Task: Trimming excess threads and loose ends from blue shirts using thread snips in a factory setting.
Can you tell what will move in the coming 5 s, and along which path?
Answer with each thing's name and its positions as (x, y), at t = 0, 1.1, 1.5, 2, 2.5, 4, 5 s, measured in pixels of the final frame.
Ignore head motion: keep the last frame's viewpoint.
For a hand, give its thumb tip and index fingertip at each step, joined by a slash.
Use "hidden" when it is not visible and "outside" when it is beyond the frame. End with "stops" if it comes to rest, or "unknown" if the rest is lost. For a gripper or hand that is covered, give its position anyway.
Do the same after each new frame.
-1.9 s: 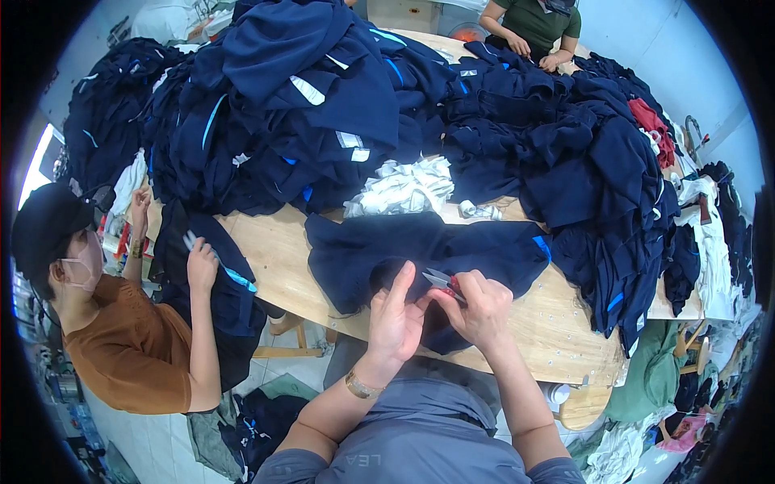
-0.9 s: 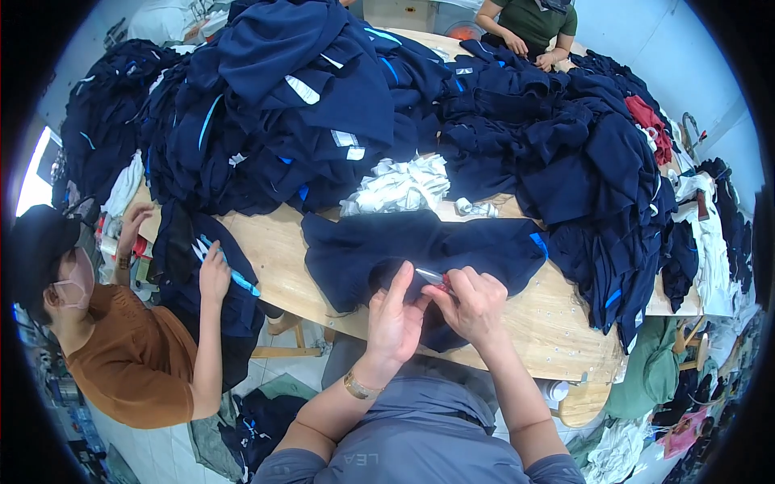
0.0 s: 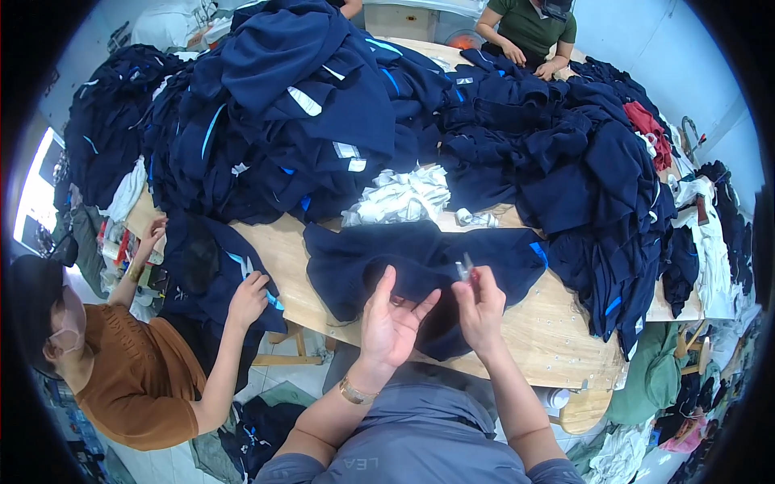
red thread snips: (467, 271) (486, 255) (474, 271) (479, 265) (467, 288) (451, 287) (468, 279)
navy shirt with blue trim: (421, 273) (429, 274) (427, 273) (425, 274) (427, 274) (429, 272) (437, 272)
left hand: (389, 270)/(406, 270) (400, 271)/(404, 275) (406, 278)/(407, 270) (411, 277)/(405, 263) (400, 271)/(400, 259) (398, 275)/(404, 264) (412, 284)/(417, 269)
right hand: (445, 286)/(463, 286) (453, 272)/(474, 273) (450, 275)/(468, 280) (445, 291)/(466, 289) (452, 307)/(467, 310) (439, 298)/(459, 296) (438, 283)/(443, 272)

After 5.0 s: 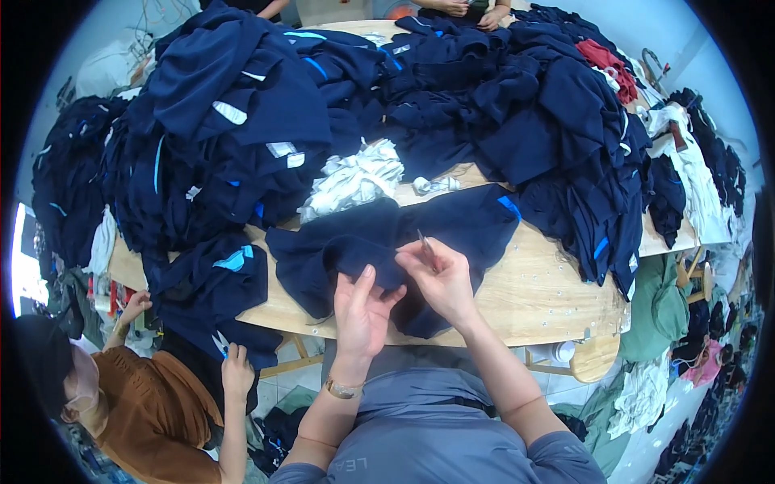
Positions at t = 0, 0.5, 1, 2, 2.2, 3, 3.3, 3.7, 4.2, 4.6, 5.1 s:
red thread snips: (427, 252) (496, 242) (422, 279) (412, 273) (409, 270) (427, 253) (438, 254) (474, 231) (459, 238) (415, 239) (410, 235)
left hand: (368, 270)/(371, 253) (372, 270)/(374, 265) (371, 268)/(371, 264) (371, 268)/(371, 263) (373, 268)/(371, 263) (362, 266)/(369, 259) (357, 263)/(398, 261) (375, 280)/(354, 263) (341, 268)/(343, 256) (355, 273)/(347, 272) (334, 248)/(335, 245)
right hand: (397, 262)/(400, 250) (476, 246)/(465, 270) (392, 281)/(394, 273) (404, 284)/(428, 273) (405, 283)/(428, 272) (408, 271)/(430, 265) (406, 259)/(433, 259) (441, 248)/(464, 250) (437, 249)/(453, 245) (388, 247)/(411, 244) (391, 254)/(416, 241)

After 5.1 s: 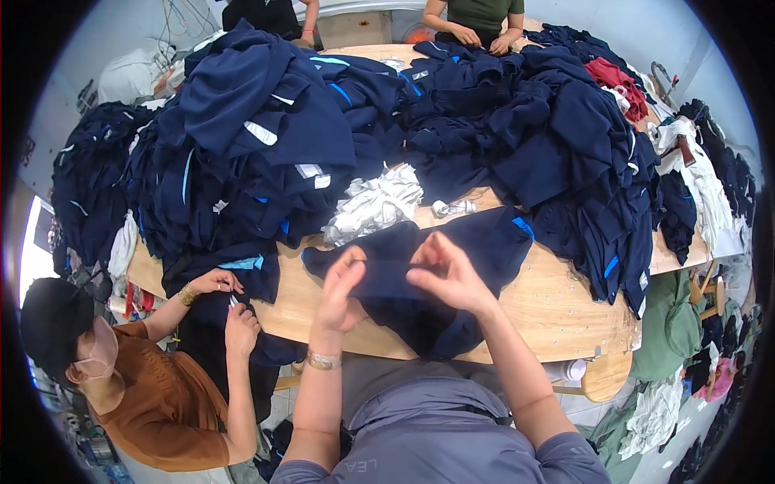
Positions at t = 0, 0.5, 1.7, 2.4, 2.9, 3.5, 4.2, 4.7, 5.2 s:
red thread snips: (432, 254) (477, 235) (471, 267) (448, 292) (441, 283) (438, 282) (417, 355) (435, 286) (440, 275)
left hand: (361, 263)/(363, 260) (408, 284)/(425, 291) (405, 276)/(406, 264) (395, 276)/(397, 277) (385, 274)/(399, 271) stops
right hand: (414, 271)/(437, 260) (445, 256)/(467, 255) (435, 278)/(456, 277) (421, 302)/(441, 296) (430, 295)/(454, 291) (429, 292)/(452, 288) (411, 351)/(415, 337) (427, 295)/(449, 290) (428, 287)/(448, 284)

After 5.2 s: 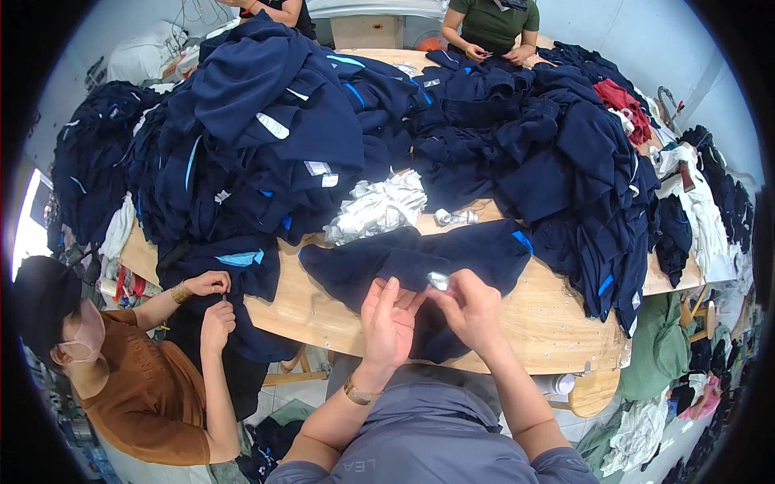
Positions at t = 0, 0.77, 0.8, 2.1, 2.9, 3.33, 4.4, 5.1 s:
red thread snips: (442, 282) (424, 334) (423, 340) (444, 283) (428, 317) (452, 304) (435, 295) (444, 296)
left hand: (389, 280)/(400, 277) (390, 276)/(410, 281) (388, 275)/(409, 279) (387, 282)/(413, 279) (392, 290)/(406, 294) (391, 280)/(407, 276) (383, 283)/(403, 279) (372, 288)/(407, 282)
right hand: (429, 293)/(449, 291) (421, 309)/(426, 301) (420, 318)/(424, 309) (430, 298)/(456, 290) (420, 301)/(421, 289) (428, 316)/(448, 295) (427, 307)/(449, 296) (420, 297)/(436, 294)

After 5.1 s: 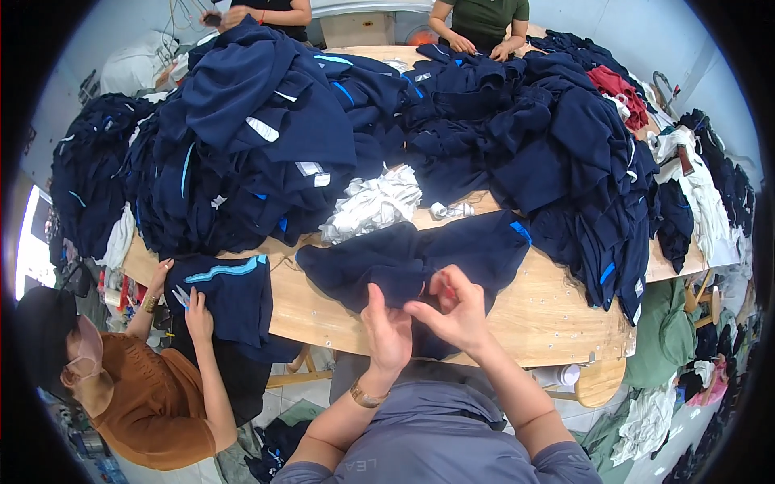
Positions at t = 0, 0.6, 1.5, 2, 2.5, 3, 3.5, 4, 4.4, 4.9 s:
red thread snips: (441, 292) (451, 278) (432, 265) (431, 265) (473, 269) (488, 271) (512, 282) (488, 254) (458, 256) (467, 254)
navy shirt with blue trim: (414, 266) (413, 268) (451, 269) (441, 272) (421, 272) (419, 276) (433, 284) (428, 284) (427, 291) (424, 285)
left hand: (367, 286)/(403, 278) (434, 296)/(436, 296) (349, 272)/(361, 262) (285, 252)/(296, 237) (400, 273)/(407, 267) (412, 291)/(407, 287) (440, 273)/(441, 258) (430, 285)/(424, 267) (440, 280)/(435, 271) (435, 295)/(430, 270)
right hand: (416, 293)/(432, 290) (427, 287)/(432, 274) (409, 278)/(426, 249) (416, 272)/(425, 273) (450, 275)/(446, 278) (472, 277)/(471, 280) (499, 285)/(497, 281) (460, 260)/(458, 252) (434, 258)/(443, 263) (444, 259)/(453, 263)

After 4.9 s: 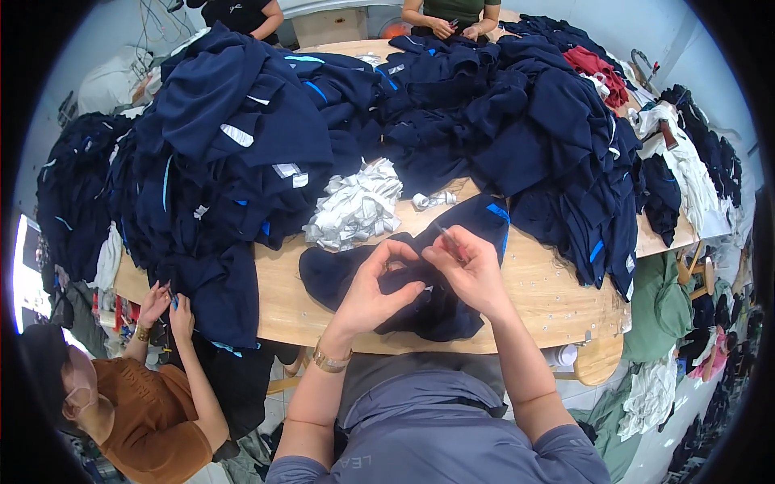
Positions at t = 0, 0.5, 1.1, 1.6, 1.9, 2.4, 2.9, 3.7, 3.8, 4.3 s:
red thread snips: (451, 243) (448, 273) (440, 281) (458, 276) (454, 274) (442, 268) (432, 276) (493, 265) (498, 253) (512, 232)
navy shirt with blue trim: (409, 278) (407, 281) (408, 278) (410, 277) (410, 275) (409, 276) (409, 274) (413, 276) (414, 274) (411, 294)
left hand: (421, 287)/(414, 263) (416, 296)/(409, 266) (417, 303)/(408, 269) (416, 300)/(419, 277) (415, 293)/(413, 274) (411, 285)/(409, 272) (413, 286)/(413, 270) (339, 253)/(336, 238) (342, 266)/(337, 239) (418, 282)/(419, 273)
right hand: (427, 251)/(437, 254) (435, 282)/(458, 277) (429, 295)/(455, 282) (427, 296)/(446, 269) (428, 274)/(439, 268) (434, 279)/(450, 274) (425, 290)/(444, 277) (466, 279)/(485, 281) (474, 265)/(489, 271) (480, 258)/(498, 246)

